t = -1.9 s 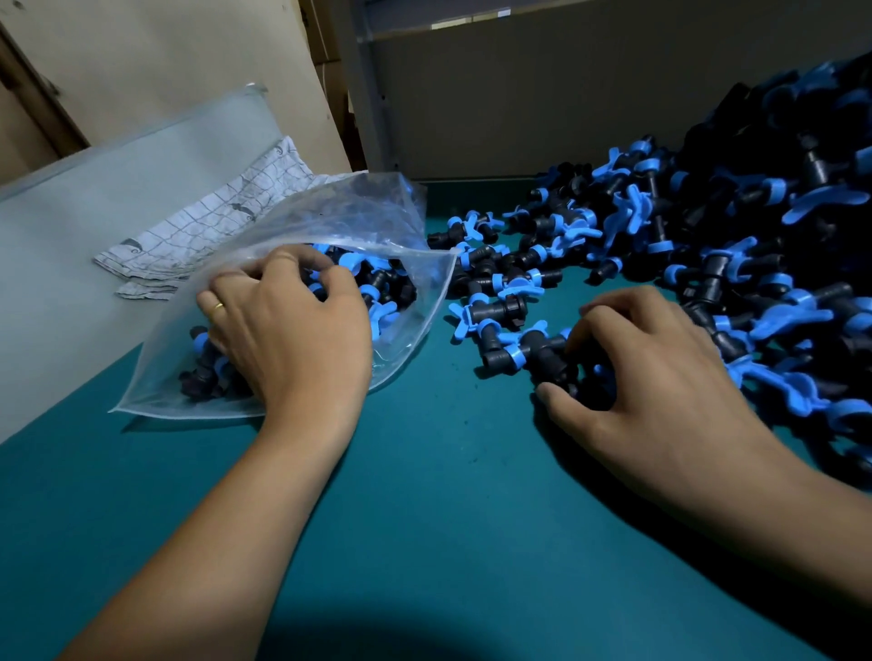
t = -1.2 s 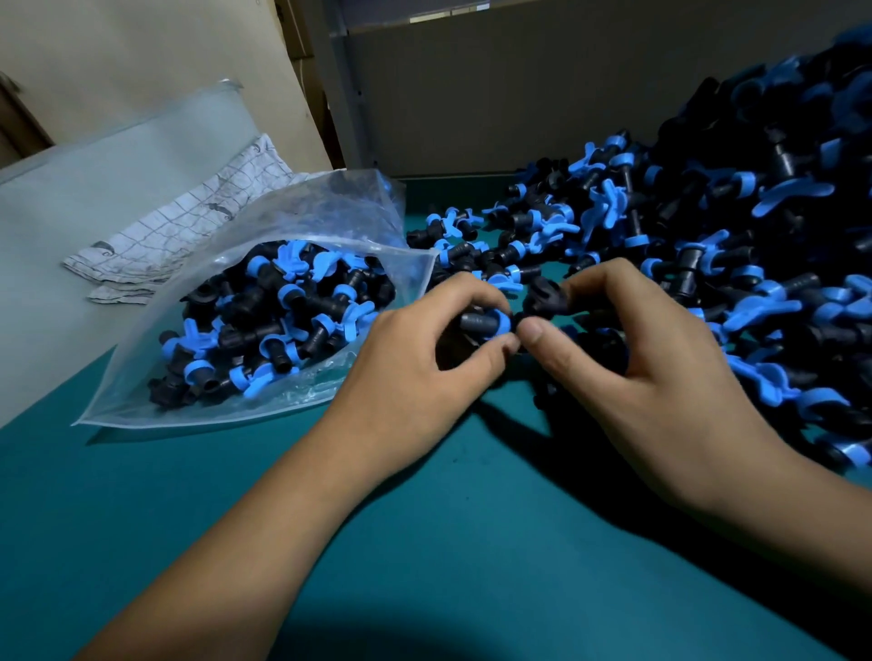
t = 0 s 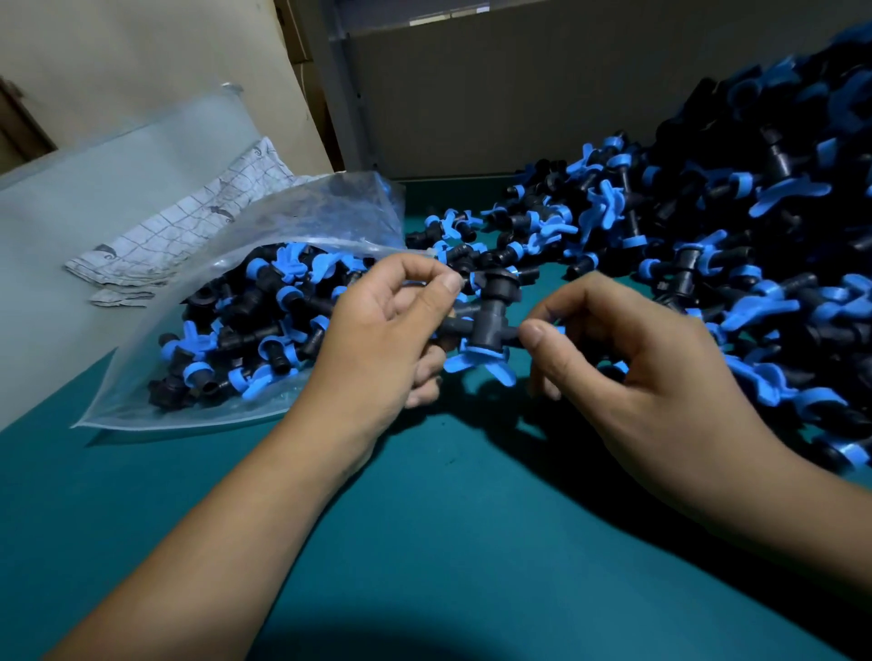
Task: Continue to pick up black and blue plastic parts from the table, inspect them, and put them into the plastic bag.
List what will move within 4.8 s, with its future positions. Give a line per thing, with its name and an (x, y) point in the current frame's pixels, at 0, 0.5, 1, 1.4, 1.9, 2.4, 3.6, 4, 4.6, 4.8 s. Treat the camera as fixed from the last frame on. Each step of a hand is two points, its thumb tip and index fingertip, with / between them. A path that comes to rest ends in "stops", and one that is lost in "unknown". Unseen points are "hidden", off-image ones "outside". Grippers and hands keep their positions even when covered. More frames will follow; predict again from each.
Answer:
black and blue plastic valve: (489, 327) (313, 278) (319, 279) hidden hidden hidden hidden hidden hidden hidden
black and blue plastic valve: (461, 316) (461, 316) (461, 316) (461, 316) (473, 316) (495, 336) (480, 302) (496, 306) (480, 316) (388, 343)
left hand: (453, 278)/(453, 293) (262, 248)/(264, 280) (367, 296)/(368, 286) (374, 263)/(372, 296) (474, 351)/(470, 293) (480, 352)/(480, 331) (434, 257)/(426, 281) (443, 274)/(468, 278) (426, 290)/(439, 298) (375, 296)/(383, 317)
right hand: (526, 335)/(536, 347) (509, 374)/(516, 391) (503, 374)/(513, 394) (544, 352)/(549, 332) (531, 357)/(543, 344) (535, 355)/(543, 351) (530, 334)/(521, 313) (532, 322)/(534, 352) (520, 337)/(533, 362) (495, 380)/(510, 387)

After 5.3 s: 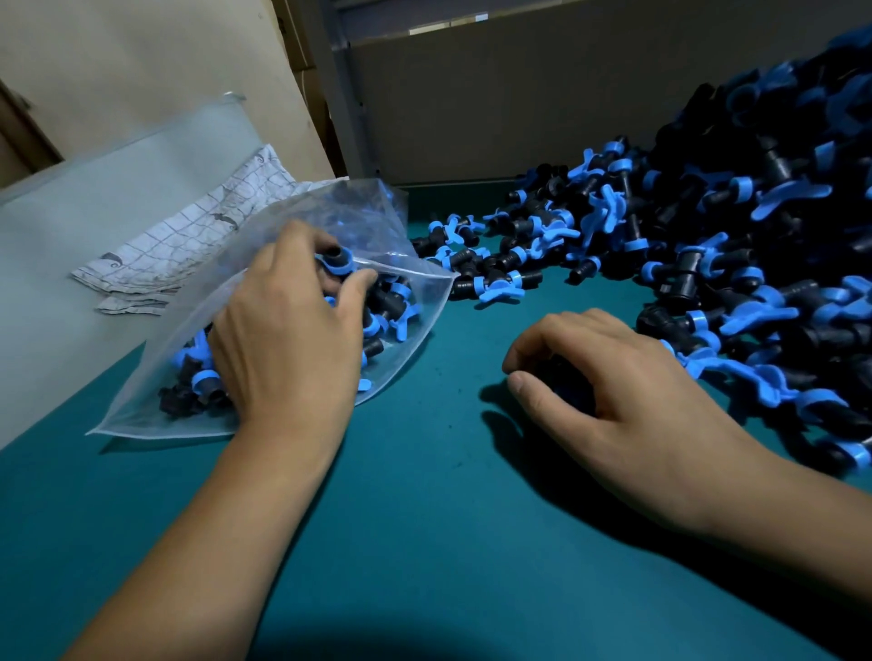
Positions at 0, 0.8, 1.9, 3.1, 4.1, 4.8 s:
black and blue plastic valve: hidden (568, 365) (471, 375) (507, 308) (476, 317) (486, 315)
left hand: (365, 260)/(328, 250) (336, 279)/(302, 285) (318, 286)/(321, 267) (483, 290)/(481, 304) (425, 257)/(430, 291) (439, 275)/(441, 286)
right hand: (515, 378)/(516, 380) (540, 370)/(585, 369) (502, 409)/(509, 374) (549, 321)/(546, 304) (515, 351)/(538, 342) (521, 351)/(539, 342)

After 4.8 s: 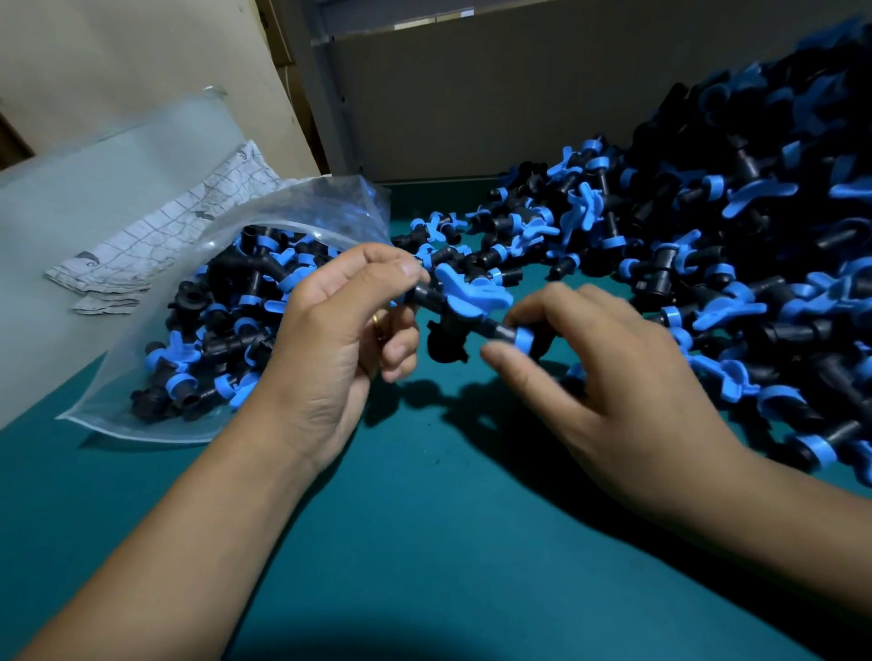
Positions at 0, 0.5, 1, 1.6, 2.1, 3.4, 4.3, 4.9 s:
black and blue plastic valve: (462, 312) (267, 270) (287, 284) hidden hidden hidden hidden hidden
black and blue plastic valve: hidden (530, 389) (530, 389) (537, 391) (543, 383) (481, 305) (494, 310) (488, 301)
left hand: (415, 273)/(416, 283) (275, 228)/(252, 253) (304, 259)/(307, 260) (323, 268)/(333, 273) (566, 418)/(558, 365) (435, 260)/(444, 300) (449, 283)/(437, 332) (446, 300)/(446, 280)
right hand: (495, 347)/(515, 339) (490, 384)/(503, 381) (498, 379)/(514, 379) (508, 366)/(523, 363) (545, 294)/(539, 317) (531, 311)/(531, 323) (543, 298)/(554, 342) (524, 317)/(538, 304)

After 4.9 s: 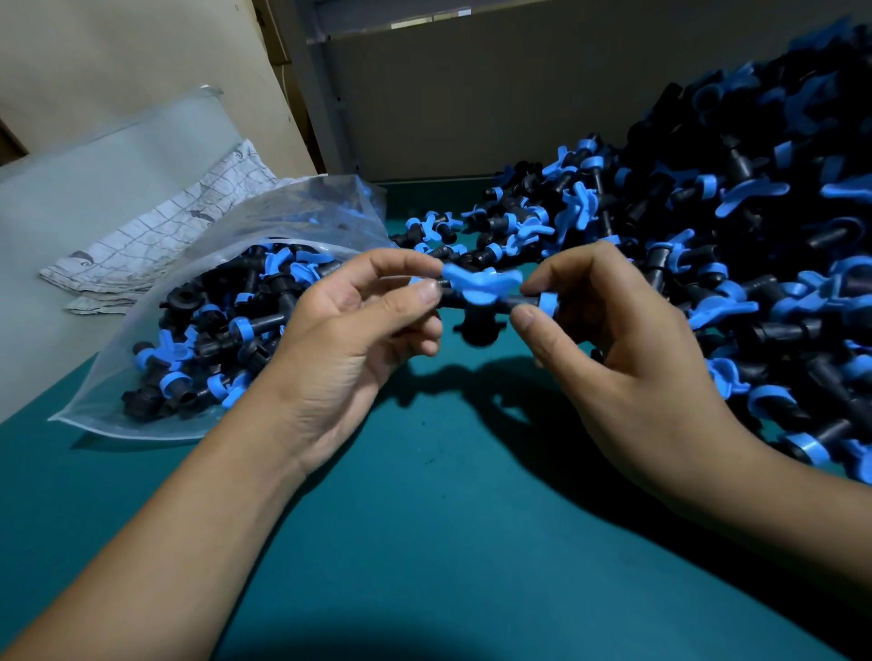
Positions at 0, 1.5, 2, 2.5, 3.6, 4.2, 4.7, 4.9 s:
black and blue plastic valve: (481, 300) (288, 277) hidden hidden hidden hidden hidden hidden
black and blue plastic valve: hidden hidden (508, 377) (508, 367) (506, 308) (476, 307) (418, 306) (328, 306)
left hand: (440, 298)/(440, 278) (285, 241)/(288, 279) (509, 401)/(484, 377) (497, 358)/(479, 361) (456, 297)/(456, 313) (432, 309)/(436, 308) (383, 262)/(391, 266) (274, 262)/(287, 279)
right hand: (517, 316)/(532, 302) (536, 345)/(558, 324) (508, 430)/(467, 352) (482, 381)/(491, 351) (552, 275)/(558, 327) (524, 308)/(530, 315) (483, 374)/(500, 322) (471, 396)/(481, 341)

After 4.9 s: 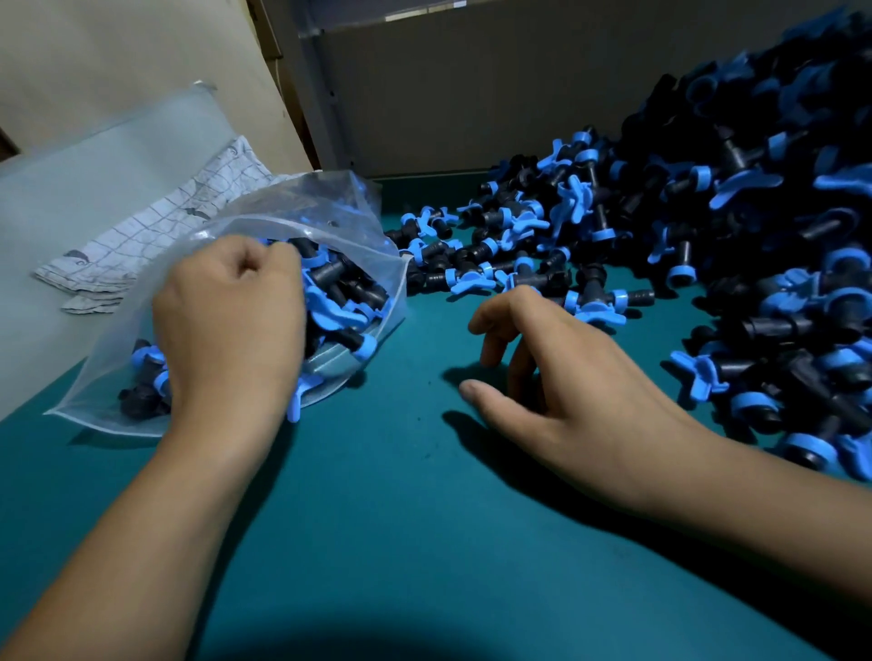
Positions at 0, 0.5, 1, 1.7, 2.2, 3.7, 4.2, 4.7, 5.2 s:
black and blue plastic valve: (322, 303) (248, 271) (249, 281) hidden hidden hidden hidden hidden hidden
black and blue plastic valve: (595, 297) (595, 297) (583, 314) (495, 320) (497, 324) (483, 309) (459, 311) (219, 255) (307, 292)
black and blue plastic valve: (534, 279) (534, 279) (534, 279) (534, 279) (534, 279) (534, 279) (534, 279) (534, 279) (518, 297)
left hand: (266, 259)/(280, 276) (230, 247)/(230, 243) (252, 248)/(270, 242) (490, 350)/(491, 283) (467, 303)/(456, 322) (456, 335)/(445, 328) (424, 270)/(418, 271) (236, 212)/(225, 219) (329, 284)/(304, 309)
right hand: (465, 392)/(474, 336) (472, 375)/(478, 337) (559, 323)/(605, 289) (517, 306)/(524, 296) (537, 284)/(555, 331) (530, 308)/(531, 299) (501, 330)/(516, 327) (480, 368)/(491, 368) (521, 331)/(530, 282)

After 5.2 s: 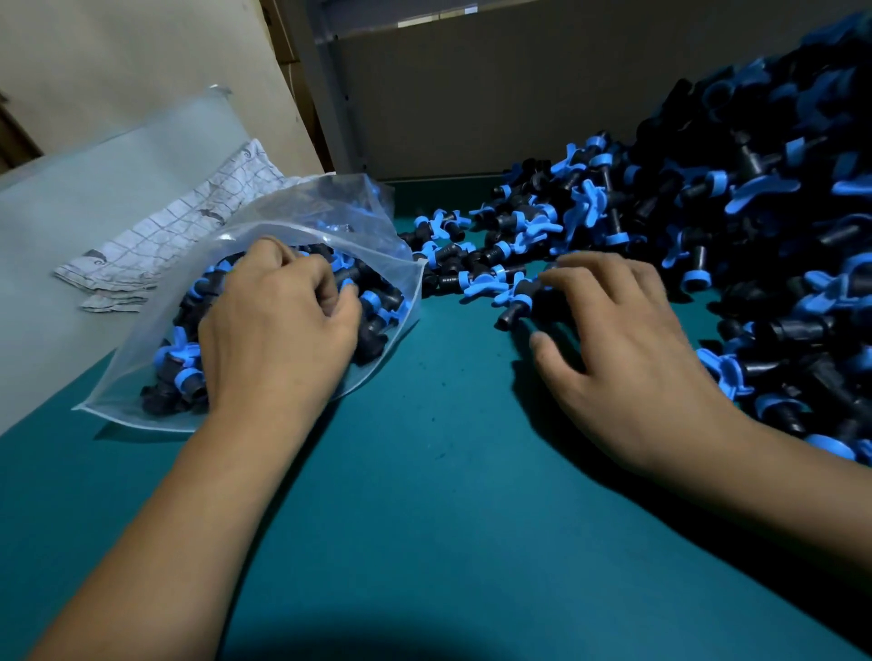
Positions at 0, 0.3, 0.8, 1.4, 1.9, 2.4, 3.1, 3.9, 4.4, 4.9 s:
black and blue plastic valve: (534, 300) (537, 323) (524, 344) (493, 326) (504, 321) (324, 306) (325, 273) hidden hidden hidden
black and blue plastic valve: (482, 284) (482, 284) (482, 284) (482, 284) (482, 284) (482, 284) (482, 284) (482, 284) (480, 276) (494, 298)
left hand: (347, 285)/(321, 310) (321, 248)/(315, 287) (506, 351)/(495, 300) (447, 312)/(451, 323) (461, 339)/(463, 313) (306, 242)/(312, 263) (364, 268)/(348, 257) (407, 306)/(404, 314) (354, 257)/(350, 302) (464, 326)/(394, 366)
right hand: (535, 334)/(544, 285) (539, 348)/(546, 320) (516, 324)/(541, 295) (516, 315)/(534, 314) (530, 345)/(535, 298) (500, 354)/(499, 363) (498, 368)/(501, 376) (508, 360)/(506, 358) (490, 320)/(514, 288) (504, 375)/(527, 349)

